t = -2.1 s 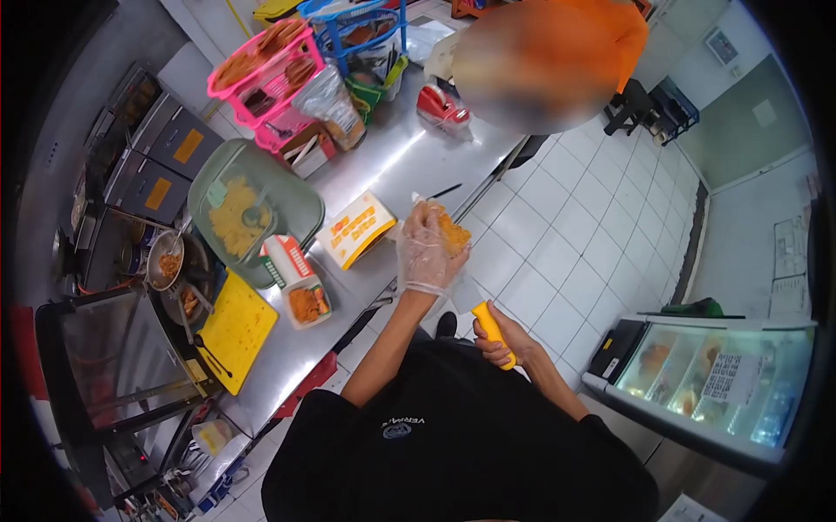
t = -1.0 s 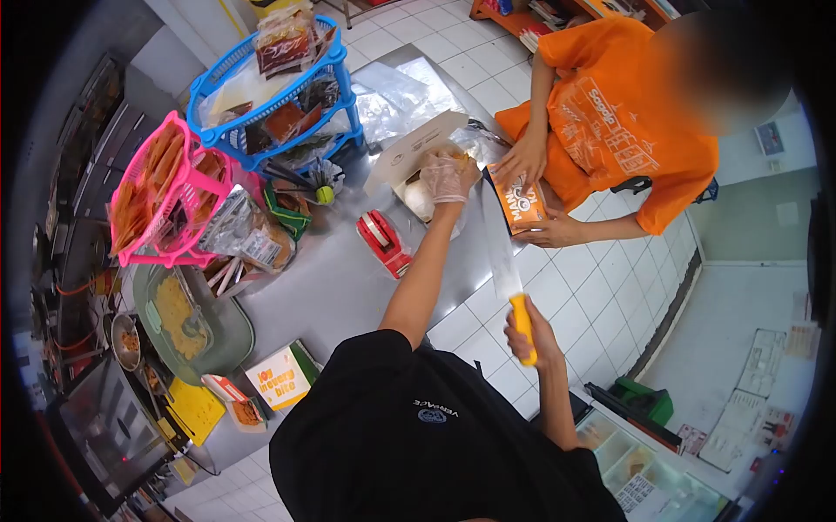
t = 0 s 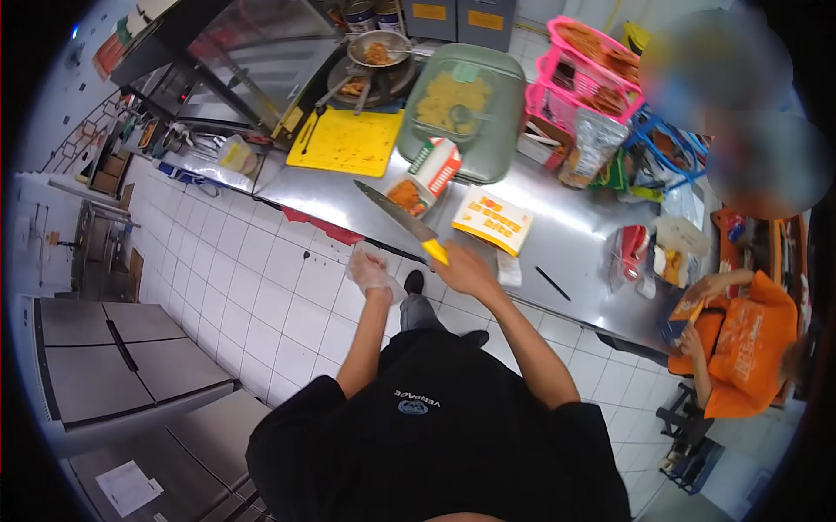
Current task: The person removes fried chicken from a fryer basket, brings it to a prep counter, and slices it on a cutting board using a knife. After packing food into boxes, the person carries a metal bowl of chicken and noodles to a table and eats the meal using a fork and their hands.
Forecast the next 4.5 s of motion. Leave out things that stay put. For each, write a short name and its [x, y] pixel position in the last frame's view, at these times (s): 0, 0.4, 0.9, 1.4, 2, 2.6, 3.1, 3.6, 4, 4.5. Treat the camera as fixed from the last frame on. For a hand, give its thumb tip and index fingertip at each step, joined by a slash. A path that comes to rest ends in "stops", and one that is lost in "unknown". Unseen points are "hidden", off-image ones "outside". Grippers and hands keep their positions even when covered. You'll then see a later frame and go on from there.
yellow-handled knife: [404, 219] [348, 145] [357, 137] stops
small takeaway box of fried chicken: [417, 187] [417, 187] [417, 187] [412, 195] [417, 206] [406, 230] [423, 216] [419, 212] [420, 210] [420, 201]
small sauce sachet: hidden hidden hidden hidden hidden hidden hidden hidden [478, 260] [497, 250]
left hand: [358, 247]/[366, 255] [313, 227]/[317, 232] [343, 181]/[350, 178] [330, 150]/[329, 145] [393, 172]/[406, 160] [381, 215]/[388, 203] [401, 179]/[406, 181] [401, 168]/[401, 176] [420, 179]/[429, 156] [475, 220]/[496, 204]
right hand: [436, 262]/[445, 249] [357, 160]/[364, 148] [345, 191]/[350, 185] [391, 156]/[410, 155] [433, 191]/[443, 176] [417, 227]/[417, 215] [432, 219]/[435, 216] [429, 209]/[435, 207] [476, 263]/[478, 265] [507, 243]/[508, 247]

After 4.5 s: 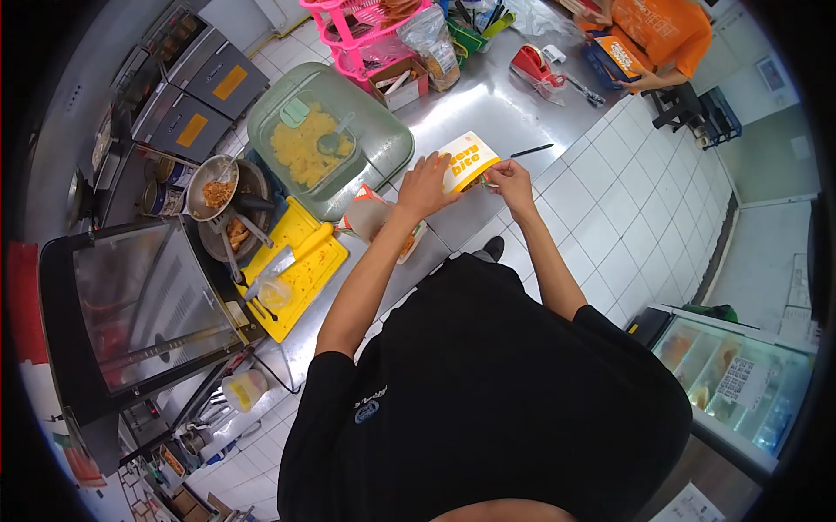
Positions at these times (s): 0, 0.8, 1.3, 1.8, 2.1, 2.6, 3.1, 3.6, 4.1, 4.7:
small takeaway box of fried chicken: [388, 228] [388, 228] [388, 228] [388, 228] [388, 228] [388, 228] [388, 228] [388, 228] [391, 231] [399, 196]
large white and yellow noodle box: [464, 163] [445, 172] [449, 172] [456, 171] [456, 168] [454, 168] [455, 167] [451, 170] [453, 169] [457, 163]
left hand: [453, 184]/[447, 157] [440, 144]/[438, 145] [446, 151]/[443, 149] [452, 172]/[446, 155] [460, 205]/[454, 186] [442, 177]/[419, 179] [439, 176]/[429, 176] [437, 193]/[412, 180] [372, 239]/[360, 239] [368, 195]/[368, 191]
right hand: [489, 168]/[492, 169] [458, 151]/[455, 146] [472, 146]/[474, 145] [492, 152]/[491, 147] [499, 144]/[499, 138] [475, 140]/[485, 140] [476, 136]/[480, 146] [480, 145]/[482, 144] [486, 151]/[488, 155] [499, 152]/[500, 155]

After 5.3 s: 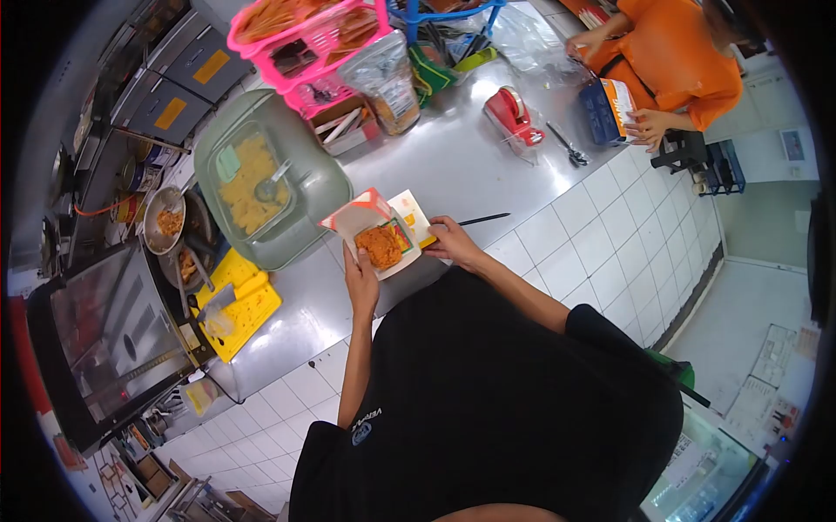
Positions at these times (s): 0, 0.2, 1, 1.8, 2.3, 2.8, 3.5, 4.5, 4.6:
small takeaway box of fried chicken: [375, 238] [383, 212] [393, 157] stops
large white and yellow noodle box: [408, 221] [415, 199] [405, 167] stops
slotted spatula tongs: [189, 270] [189, 270] [189, 270] [189, 270] [189, 270] [172, 276] [157, 283] [149, 289] [148, 286]
metal bowl of chicken and noodles: [165, 221] [165, 221] [165, 221] [165, 221] [165, 221] [164, 226] [191, 245] [301, 311] [301, 311]
metal fork: [180, 199] [180, 199] [180, 199] [180, 199] [180, 199] [180, 199] [198, 214] [295, 296] [295, 296]
left hand: [360, 249]/[350, 236] [372, 223]/[360, 210] [361, 241]/[368, 251] [198, 298]/[184, 300] [187, 276]/[197, 277] [193, 280]/[195, 277] [179, 300]/[182, 302] [170, 306]/[175, 312] [170, 305]/[174, 311]
right hand: [431, 226]/[430, 221] [437, 203]/[435, 200] [495, 170]/[495, 186] [396, 259]/[396, 252] [251, 285]/[256, 280] [172, 222]/[183, 223] [205, 238]/[213, 238] [298, 306]/[316, 291] [243, 292]/[252, 279]

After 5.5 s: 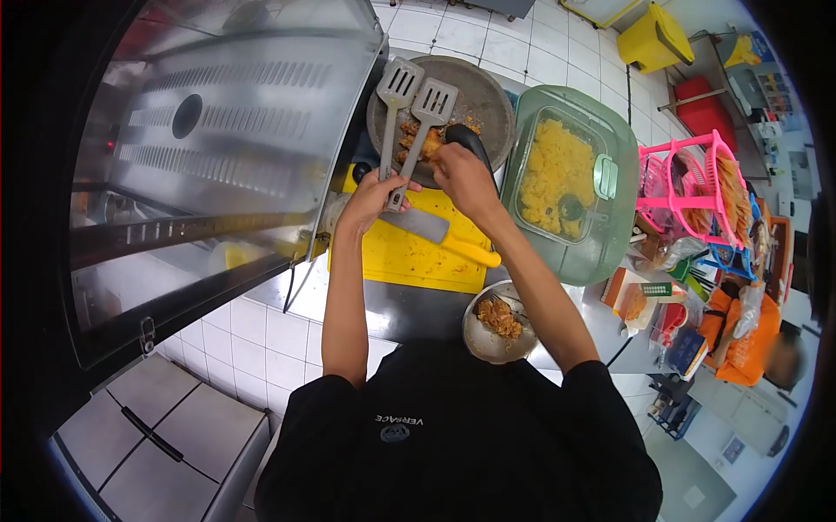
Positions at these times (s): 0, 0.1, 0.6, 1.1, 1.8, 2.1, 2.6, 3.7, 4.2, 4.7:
fried chicken strip: [432, 157] [443, 164] [475, 149] [500, 151] [591, 235] [584, 304] [596, 414] [599, 413] [574, 360] [583, 426]
left hand: [405, 175]/[408, 180] [405, 176]/[409, 180] [414, 179]/[415, 188] [411, 183]/[408, 181] [406, 182]/[409, 176] [408, 194]/[403, 193] [406, 211]/[385, 197] [424, 262]/[419, 250] [471, 316]/[468, 311] [460, 339]/[456, 335]
right hand: [442, 169]/[439, 161] [449, 166]/[450, 158] [492, 158]/[489, 144] [504, 166]/[492, 156] [588, 235]/[580, 230] [587, 303]/[583, 294] [579, 403]/[598, 388] [588, 417]/[605, 399] [571, 364]/[579, 352] [593, 419]/[589, 404]

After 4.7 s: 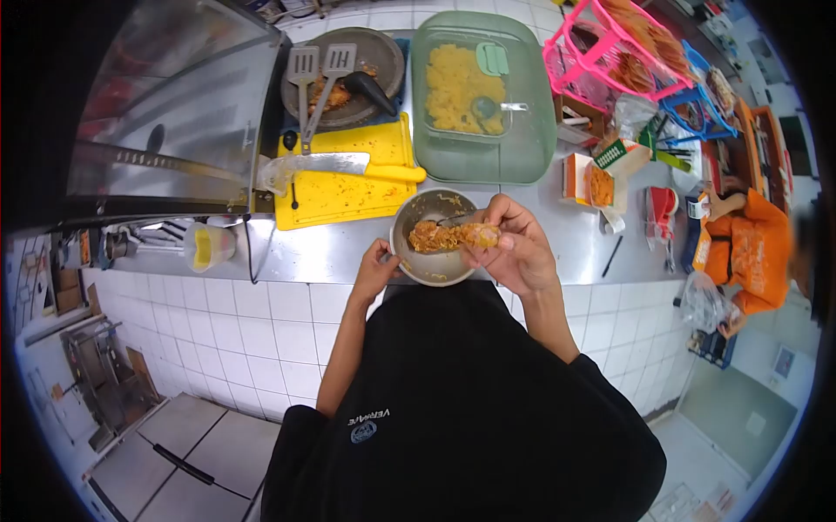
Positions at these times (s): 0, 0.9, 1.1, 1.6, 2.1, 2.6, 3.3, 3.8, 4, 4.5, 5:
metal bowl of chicken and noodles: [436, 238] [301, 312] [257, 345] [208, 382] [155, 371] [111, 344] [86, 313] [71, 291] [69, 276] [66, 253] [62, 268]
metal fork: [457, 218] [264, 302] [212, 340] [166, 382] [119, 368] [85, 346] [66, 311] [55, 291] [53, 276] [51, 253] [48, 267]
fried chicken strip: [470, 236] hidden hidden hidden [88, 393] [72, 347] [60, 317] [55, 288] [56, 277] [53, 254] [45, 263]
left hand: [401, 255]/[395, 253] [286, 355]/[283, 354] [251, 384]/[248, 384] [213, 413]/[213, 414] [157, 393]/[158, 396] [113, 365]/[113, 367] [85, 328]/[85, 330] [71, 305]/[71, 306] [68, 290]/[68, 290] [63, 265]/[64, 265] [58, 281]/[59, 281]
right hand: [505, 242]/[493, 227] outside outside [122, 473]/[119, 469] [90, 394]/[86, 391] [73, 349]/[72, 346] [60, 318]/[60, 316] [54, 288]/[55, 287] [55, 277]/[56, 275] [52, 255]/[53, 253] [45, 264]/[45, 262]

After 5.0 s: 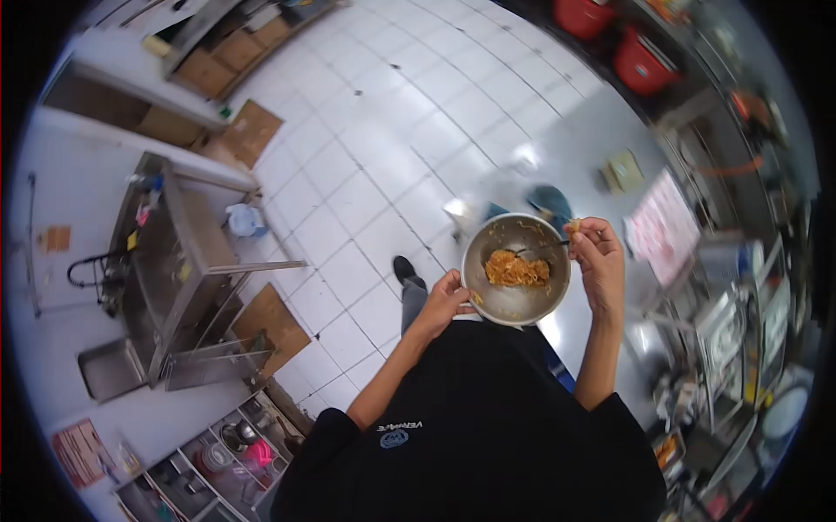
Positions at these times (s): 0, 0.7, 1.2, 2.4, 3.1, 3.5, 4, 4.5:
metal bowl of chicken and noodles: [516, 269] [249, 131] [219, 90] [214, 5] stops
metal fork: [546, 247] [257, 97] [221, 71] outside stops
fried chicken strip: [572, 227] [163, 68] [137, 18] hidden hidden hidden hidden hidden
left hand: [472, 289]/[467, 286] [236, 161]/[234, 161] [211, 108]/[209, 111] [208, 14]/[209, 15] stops
right hand: [576, 235]/[579, 224] [164, 72]/[162, 62] [137, 18]/[138, 17] outside outside outside stops

